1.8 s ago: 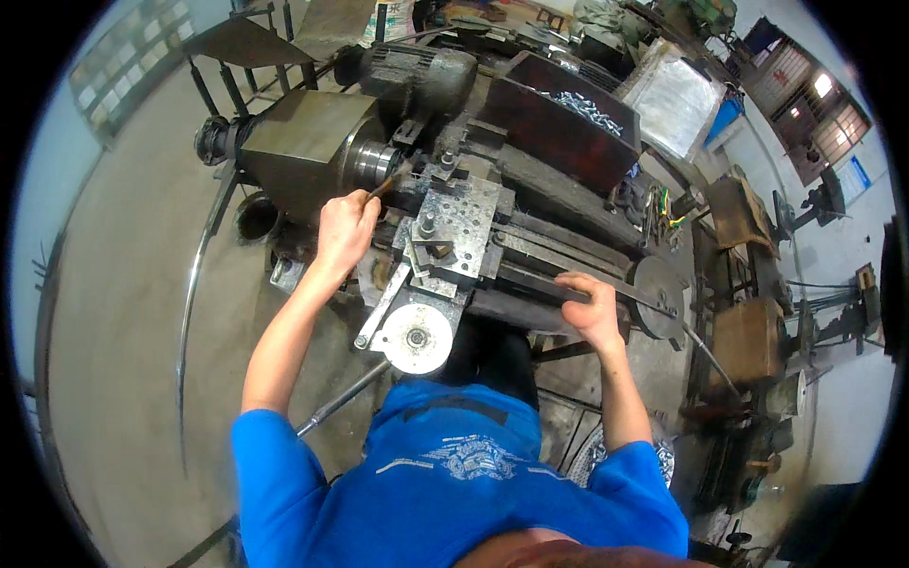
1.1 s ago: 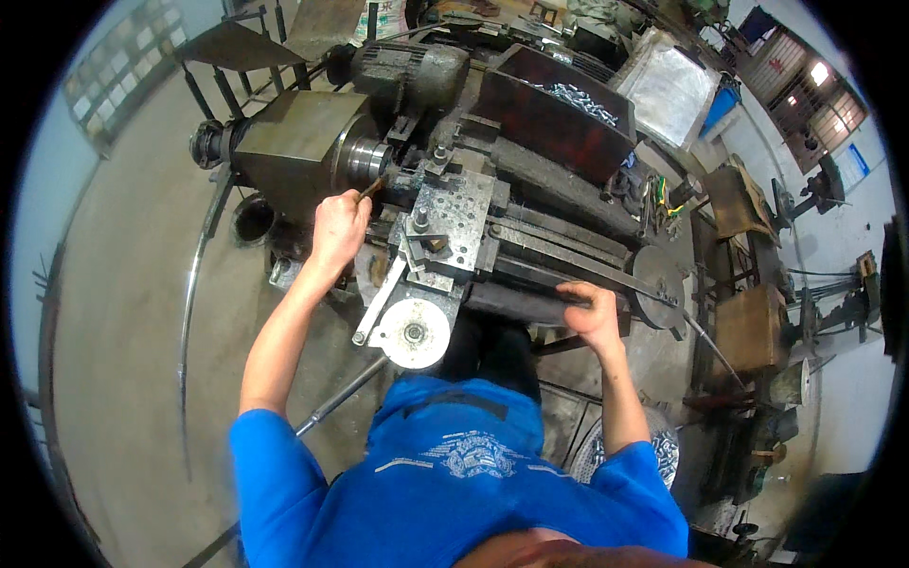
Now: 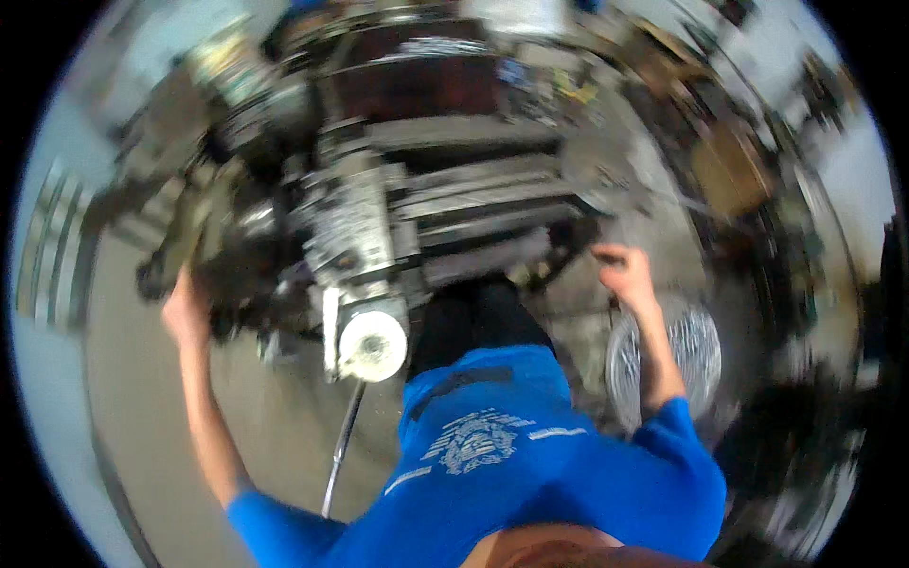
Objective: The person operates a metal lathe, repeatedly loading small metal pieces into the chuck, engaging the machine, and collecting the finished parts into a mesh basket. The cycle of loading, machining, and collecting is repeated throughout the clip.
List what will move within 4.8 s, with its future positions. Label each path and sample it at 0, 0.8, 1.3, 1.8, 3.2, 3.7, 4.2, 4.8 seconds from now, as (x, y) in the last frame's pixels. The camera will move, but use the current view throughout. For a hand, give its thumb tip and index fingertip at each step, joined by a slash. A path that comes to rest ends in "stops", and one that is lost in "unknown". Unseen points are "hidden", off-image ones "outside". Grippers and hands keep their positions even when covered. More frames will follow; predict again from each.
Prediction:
long steel collet lever: (190, 413) (190, 413) (190, 413) (190, 413) (203, 424) (172, 409) stops
small metal piece: hidden hidden (595, 260) (394, 274) (288, 217) (301, 201) (289, 216) (289, 216)
left hand: (195, 284)/(186, 260) (171, 332)/(152, 312) (312, 288)/(318, 267) (383, 276)/(393, 301) (234, 467)/(226, 465) (179, 463)/(174, 456) (203, 411)/(199, 406) (257, 372)/(249, 366)
right hand: (605, 271)/(597, 249) (635, 325)/(639, 325) (609, 271)/(600, 263) (434, 306)/(401, 288) (307, 222)/(295, 217) (317, 220)/(306, 214) (382, 204)/(357, 185) (654, 206)/(651, 188)

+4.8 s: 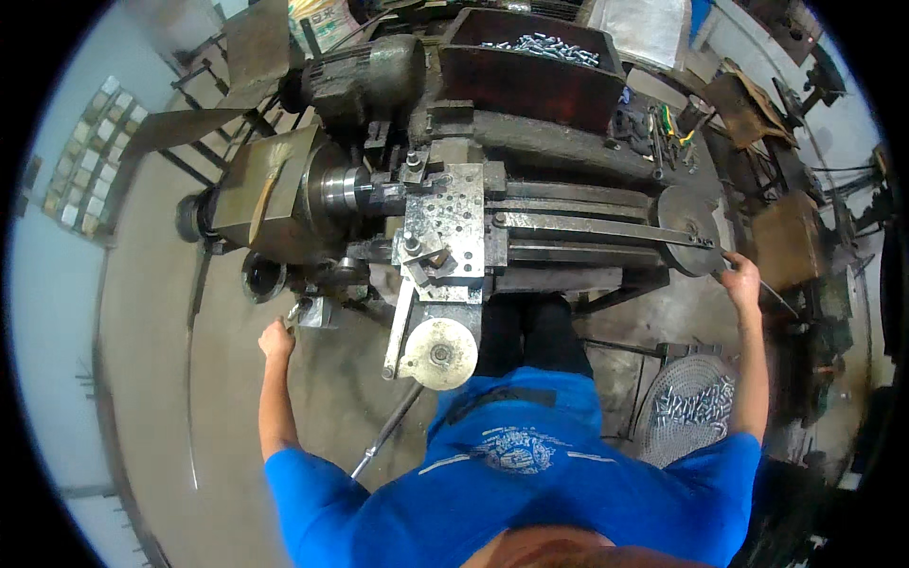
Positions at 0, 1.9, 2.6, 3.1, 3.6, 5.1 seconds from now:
steel lever with dark disc: (763, 284) (713, 349) (723, 370) (721, 367) (718, 367) (709, 370)
lathe carriage with tool posts: (446, 220) (434, 221) (426, 224) (429, 224) (434, 222) (439, 221)
left hand: (288, 332)/(281, 324) (402, 422)/(402, 409) (404, 426)/(414, 420) stops
right hand: (727, 275)/(727, 256) (709, 414)/(716, 413) (709, 458)/(719, 461) (707, 459)/(714, 464) (702, 461)/(709, 465) (690, 464)/(699, 467)

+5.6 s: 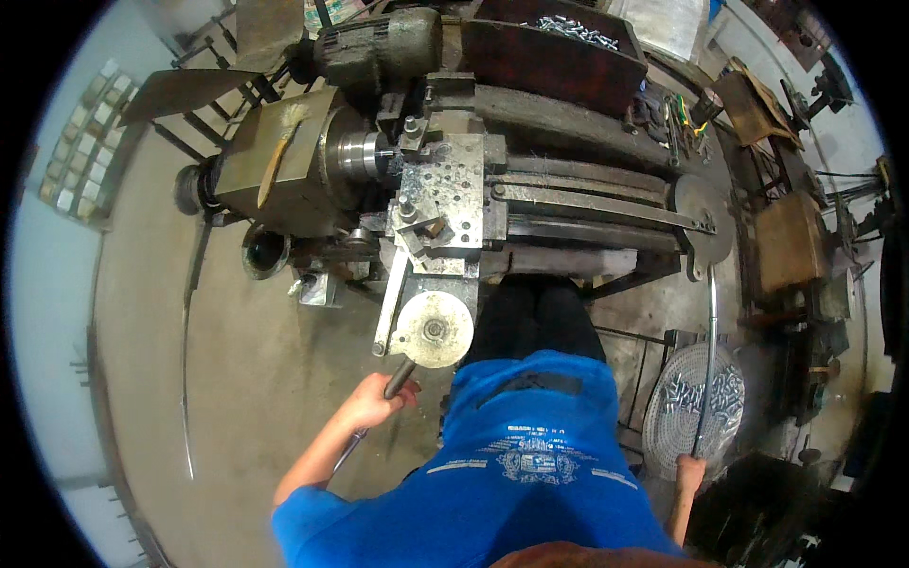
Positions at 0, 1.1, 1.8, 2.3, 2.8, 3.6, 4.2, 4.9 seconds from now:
long steel collet lever: (186, 327) (186, 327) (186, 327) (186, 327) (186, 327) (213, 354) (205, 349) (205, 349)
steel lever with dark disc: (712, 362) (708, 343) (761, 279) (766, 287) stops
small metal piece: (386, 155) (386, 155) (386, 155) (386, 155) (386, 155) (368, 155) (396, 172) hidden
left hand: (399, 403)/(412, 399) (394, 402)/(408, 393) (397, 405)/(403, 390) (301, 289)/(289, 289) (303, 292)/(294, 286) (223, 381)/(225, 400) (253, 310)/(234, 289) (259, 238)/(246, 218)
right hand: (684, 459)/(690, 463) (684, 368)/(712, 351) (760, 283)/(771, 279) (680, 342)/(683, 333) (644, 208)/(632, 185) (387, 156)/(372, 158) (447, 218)/(400, 191) (577, 86)/(567, 48)

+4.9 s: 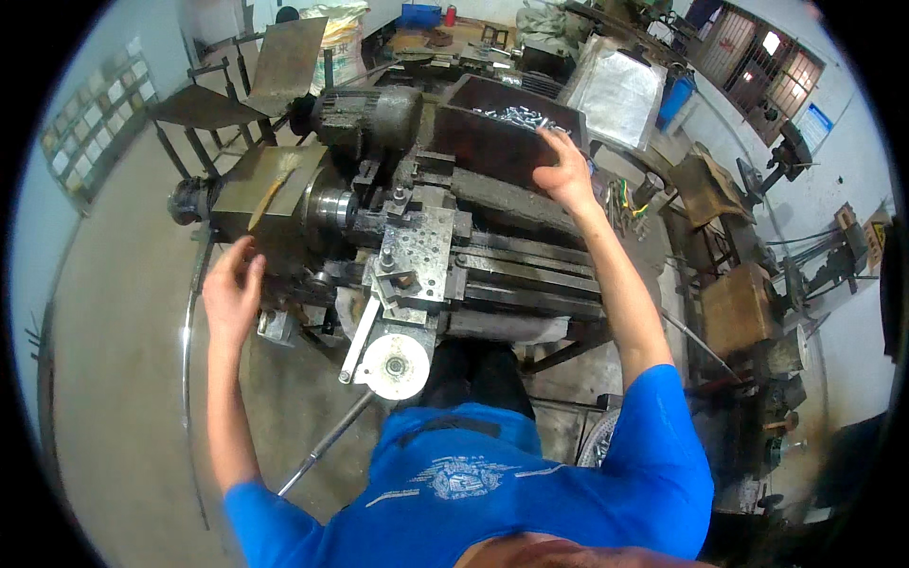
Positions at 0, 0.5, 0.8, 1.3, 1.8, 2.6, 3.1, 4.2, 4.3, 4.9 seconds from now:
wooden-handled brush: (273, 190) (272, 191) (355, 220) (363, 227) (340, 200) (276, 189) stops
small metal piece: hidden hidden hidden hidden hidden hidden hidden (480, 319) (473, 319) (415, 263)
left hand: (260, 259)/(251, 239) (272, 219)/(264, 202) (329, 231)/(328, 228) (345, 245)/(340, 248) (325, 215)/(324, 211) (229, 206)/(224, 190) (232, 249)/(230, 240) (462, 348)/(447, 361) (453, 345)/(442, 361) (351, 314)/(362, 318)
right hand: (535, 177)/(532, 144) (498, 332)/(486, 303) (526, 352)/(515, 329) (537, 357)/(527, 333) (551, 361)/(541, 337) (634, 446)/(633, 447) (606, 430)/(612, 430) (484, 390)/(464, 366) (480, 391)/(456, 366) (413, 304)/(387, 291)

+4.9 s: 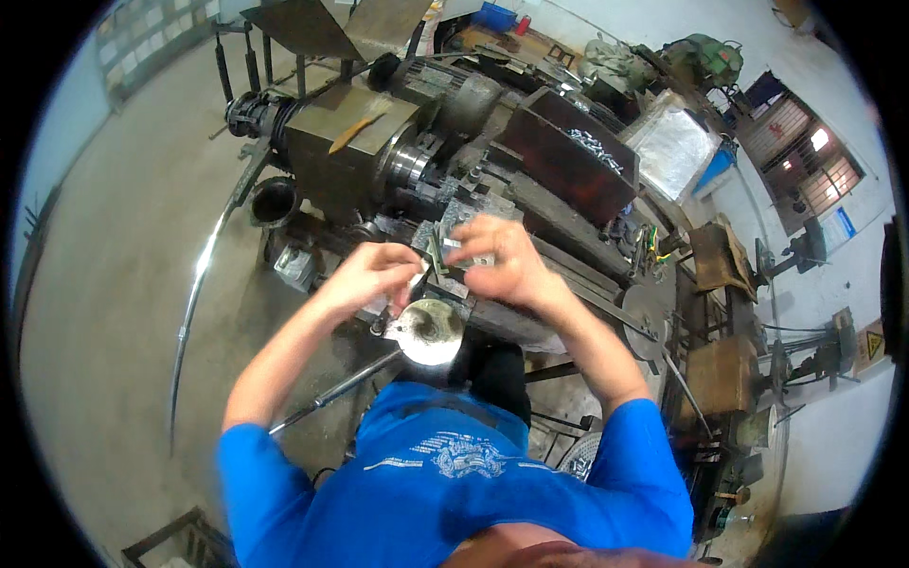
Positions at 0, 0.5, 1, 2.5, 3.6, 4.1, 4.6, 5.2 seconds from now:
long steel collet lever: (200, 270) (202, 263) (204, 264) (166, 225) (187, 235) stops
steel lever with dark disc: (686, 393) (686, 393) (686, 393) (686, 393) (686, 393) (680, 395) (667, 418) (641, 430)
lathe carriage with tool posts: (469, 227) (469, 227) (469, 227) (469, 227) (469, 227) (469, 227) (421, 230) (431, 224)
small metal piece: (452, 244) (429, 173) (430, 170) (431, 170) (445, 179) stops
left hand: (412, 265)/(417, 274) (190, 294)/(182, 282) (202, 310)/(188, 302) (128, 267)/(128, 263) (270, 257)/(273, 250) (276, 328)/(274, 313) (353, 397)/(347, 383) (351, 390)/(347, 377)
right hand: (474, 273)/(454, 254) (438, 188)/(437, 182) (436, 184)/(435, 175) (439, 187)/(441, 181) (636, 369)/(635, 352) (672, 402)/(685, 385) (664, 420)/(668, 421) (636, 439)/(642, 441)

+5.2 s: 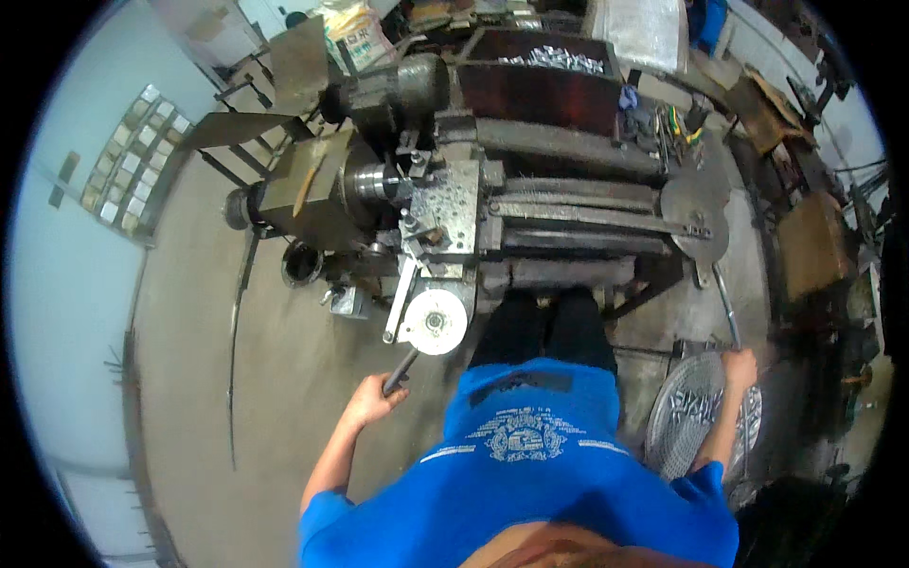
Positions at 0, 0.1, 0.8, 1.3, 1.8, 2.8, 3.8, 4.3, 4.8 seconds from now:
steel lever with pale disc: (386, 389) (388, 386) (401, 377) (399, 376) (396, 382) stops
steel lever with dark disc: (736, 341) (734, 340) (730, 311) (736, 351) (735, 356) (731, 360) stops
lathe carriage with tool posts: (443, 209) (447, 206) (474, 188) (482, 199) (464, 212) (458, 222) (468, 213) (470, 210) (476, 213)
left hand: (406, 393)/(403, 382) (407, 392)/(404, 381) (430, 374)/(427, 363) (428, 378)/(430, 365) (423, 383)/(426, 372) stops
right hand: (732, 354)/(740, 354) (729, 355)/(738, 355) (731, 351)/(740, 350) (729, 439)/(740, 440) (726, 449)/(738, 454) (718, 459)/(729, 464) (715, 460)/(727, 464) (710, 462)/(721, 466) (707, 466)/(719, 469)

